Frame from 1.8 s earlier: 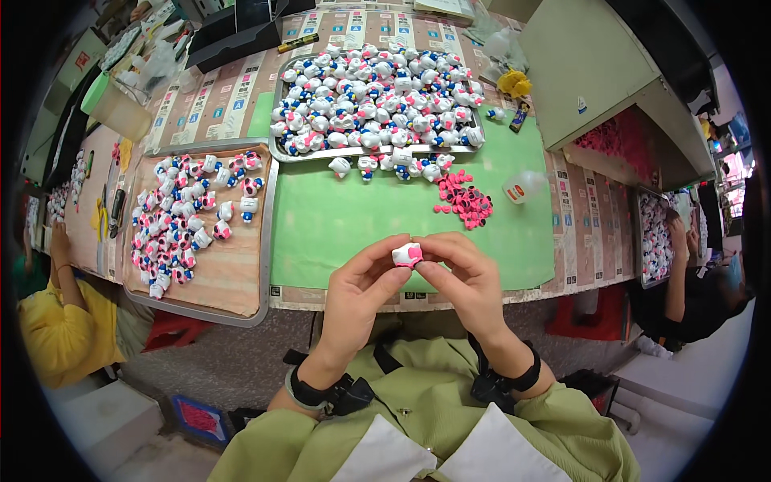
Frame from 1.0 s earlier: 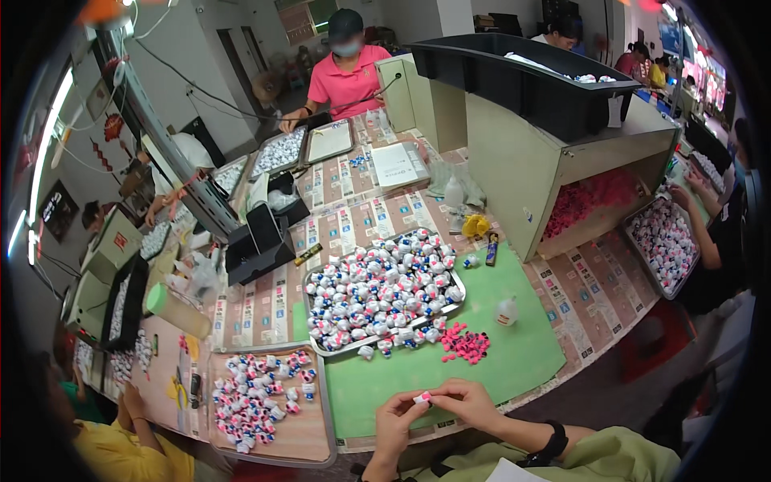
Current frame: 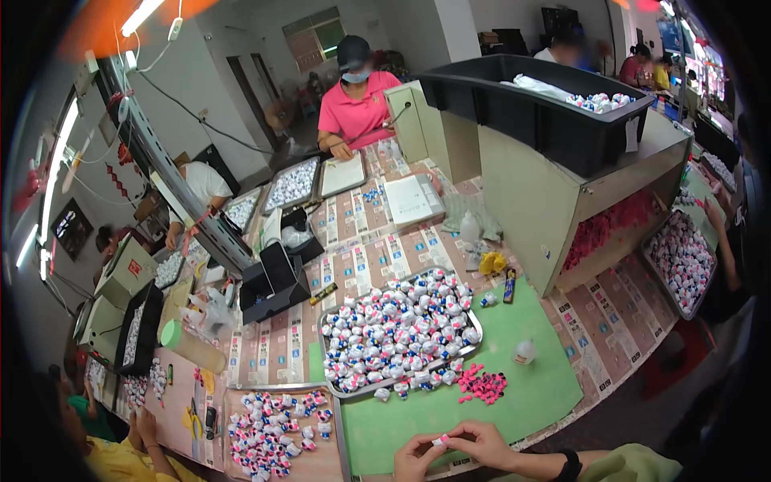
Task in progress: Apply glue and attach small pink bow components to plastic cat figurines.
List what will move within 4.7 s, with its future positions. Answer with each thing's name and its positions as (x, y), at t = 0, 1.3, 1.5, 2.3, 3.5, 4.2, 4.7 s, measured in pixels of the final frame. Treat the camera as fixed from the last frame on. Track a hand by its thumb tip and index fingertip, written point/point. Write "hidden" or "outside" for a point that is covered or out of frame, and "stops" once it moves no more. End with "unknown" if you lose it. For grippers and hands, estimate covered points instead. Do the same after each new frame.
white cat figurine: (441, 441) (441, 437) (442, 438) (444, 441) (413, 449) (357, 446) (323, 440)
left hand: (443, 445)/(443, 435) (443, 440)/(442, 430) (443, 442)/(442, 431) (445, 446)/(444, 436) (409, 449)/(411, 438) (384, 411)/(376, 394) (389, 414)/(380, 399)
right hand: (449, 441)/(446, 438) (450, 436)/(448, 433) (451, 437)/(447, 435) (453, 440)/(451, 438) (448, 465)/(442, 446) (635, 302)/(626, 268) (518, 371)/(544, 326)

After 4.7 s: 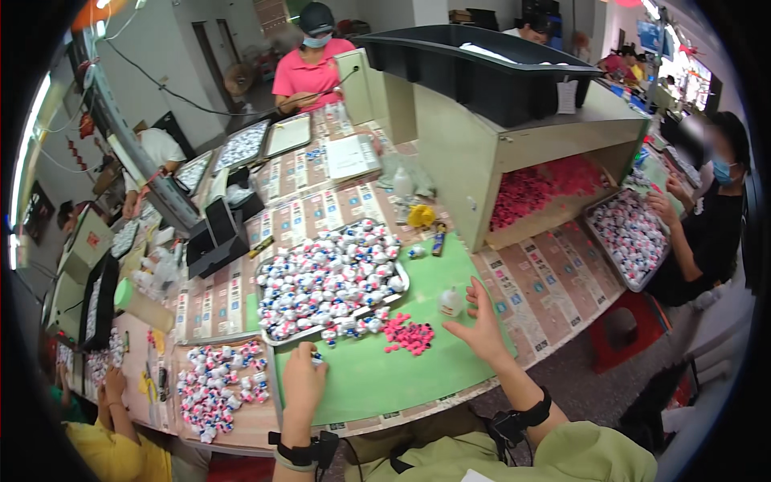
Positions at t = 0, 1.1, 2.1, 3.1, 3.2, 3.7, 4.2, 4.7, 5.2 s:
white cat figurine: (316, 357) (353, 382) (352, 384) (355, 386) (355, 386) (356, 387) (354, 386) stops
translucent glue bottle: (451, 302) (413, 362) (411, 391) (410, 396) (411, 396) (414, 392) (413, 389) (454, 299) (431, 284)
left hand: (323, 366)/(313, 350) (354, 385)/(354, 367) (362, 395)/(356, 374) (366, 397)/(359, 375) (366, 397)/(359, 375) (362, 396)/(360, 376) (361, 396)/(357, 376) (351, 396)/(344, 377) (355, 395)/(349, 377)
right hand: (447, 324)/(474, 279) (410, 370)/(404, 354) (400, 414)/(415, 376) (403, 416)/(413, 380) (404, 416)/(414, 380) (406, 412)/(420, 376) (408, 410)/(420, 375) (449, 307)/(463, 290) (442, 325)/(441, 313)

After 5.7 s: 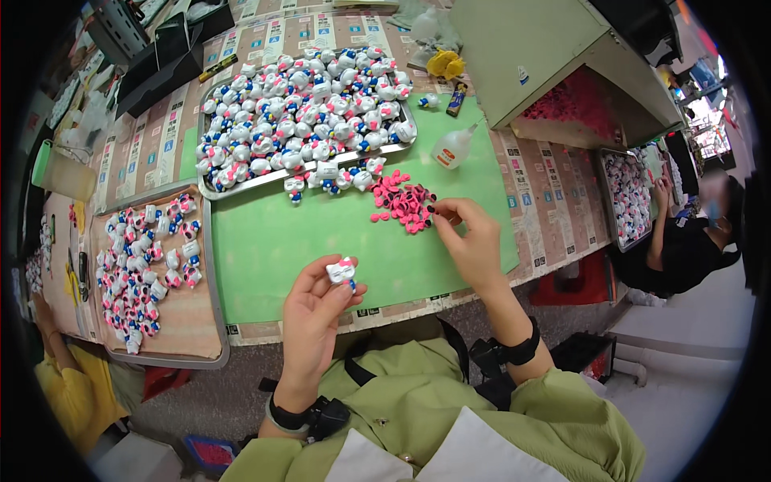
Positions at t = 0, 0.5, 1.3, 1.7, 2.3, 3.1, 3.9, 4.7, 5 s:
white cat figurine: (342, 272) (357, 274) (356, 278) (366, 291) (367, 298) (358, 282) hidden hidden hidden
translucent glue bottle: (453, 148) (453, 148) (453, 148) (453, 148) (453, 148) (453, 148) (453, 148) (529, 183) (517, 156)
small pink and black plastic component: (430, 210) (376, 270) (359, 281) (370, 299) hidden hidden hidden hidden hidden
left hand: (345, 288)/(337, 257) (363, 291)/(355, 257) (354, 290)/(349, 259) (364, 306)/(360, 276) (364, 311)/(359, 287) (341, 275)/(362, 260) (303, 228)/(301, 214) (414, 33)/(406, 34) (427, 60)/(428, 46)
right hand: (440, 219)/(440, 207) (393, 272)/(386, 261) (390, 287)/(371, 263) (383, 295)/(373, 277) (381, 300)/(374, 286) (366, 298)/(367, 271) (467, 227)/(477, 197) (508, 187)/(508, 165) (503, 163)/(494, 149)

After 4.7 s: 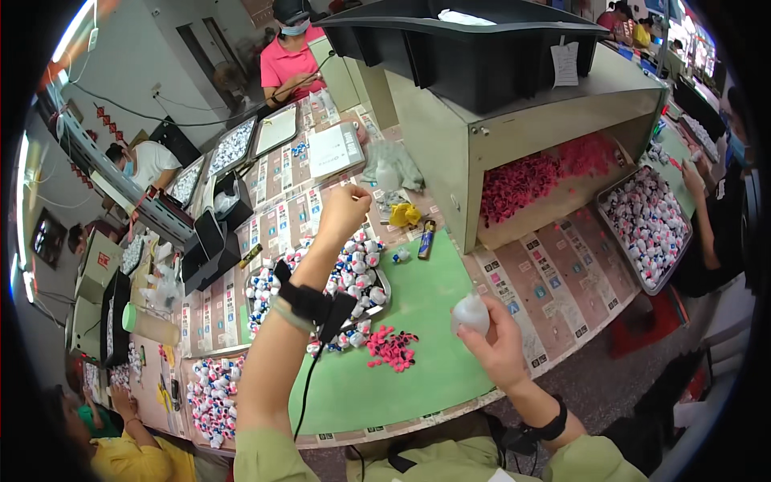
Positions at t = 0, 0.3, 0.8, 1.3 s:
translucent glue bottle: (470, 316) (466, 287) (449, 274) (443, 257)
left hand: (369, 199)/(366, 199) (397, 210)/(394, 195) (403, 201)/(400, 203) (394, 213)/(391, 207)
right hand: (457, 321)/(461, 298) (458, 297)/(457, 281) (445, 274)/(441, 269) (437, 251)/(431, 252)

